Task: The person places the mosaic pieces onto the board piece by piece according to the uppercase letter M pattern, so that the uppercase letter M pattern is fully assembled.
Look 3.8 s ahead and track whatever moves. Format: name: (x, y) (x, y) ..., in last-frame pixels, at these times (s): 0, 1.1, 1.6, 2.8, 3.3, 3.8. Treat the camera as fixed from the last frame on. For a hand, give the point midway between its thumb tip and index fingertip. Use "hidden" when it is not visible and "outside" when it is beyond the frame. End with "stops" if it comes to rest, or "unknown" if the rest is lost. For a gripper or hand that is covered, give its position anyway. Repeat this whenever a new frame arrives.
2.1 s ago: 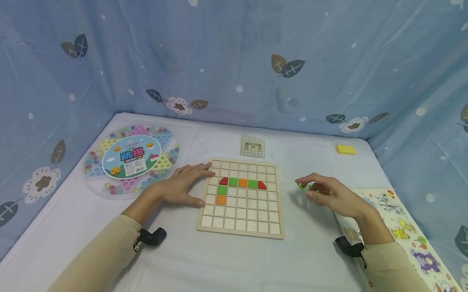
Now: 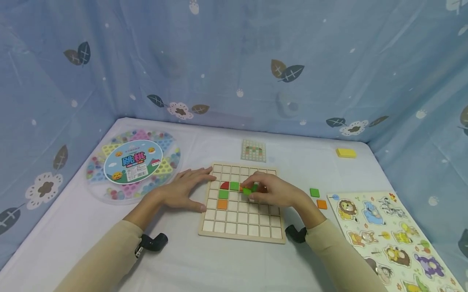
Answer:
right hand: (246, 193) (242, 197) (243, 197) (270, 192) (284, 195) (301, 190)

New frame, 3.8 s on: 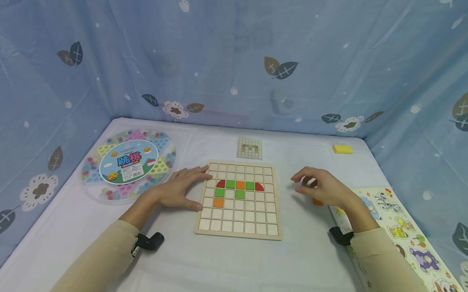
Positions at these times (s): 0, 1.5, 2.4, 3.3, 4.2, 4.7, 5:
green square mosaic tile: hidden (310, 189) (301, 181) (281, 182) (263, 188) (260, 191) (258, 192)
right hand: (296, 187) (309, 189) (301, 182) (281, 184) (260, 192) (258, 194) (256, 195)

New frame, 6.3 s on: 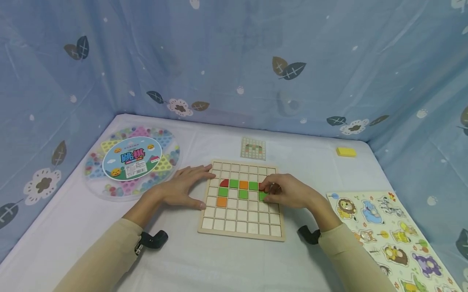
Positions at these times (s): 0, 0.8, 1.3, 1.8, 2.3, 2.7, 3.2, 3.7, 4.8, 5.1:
orange square mosaic tile: hidden hidden hidden hidden (322, 202) (322, 203) (319, 201) (311, 189) (282, 184) (274, 188)
right hand: (264, 197) (282, 196) (299, 198) (308, 201) (318, 204) (321, 204) (319, 201) (313, 189) (284, 187) (276, 191)

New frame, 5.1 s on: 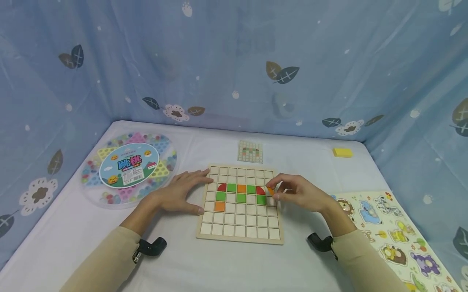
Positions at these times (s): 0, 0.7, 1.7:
orange square mosaic tile: (271, 191) (263, 203) (261, 210)
right hand: (273, 194) (261, 206) (263, 207)

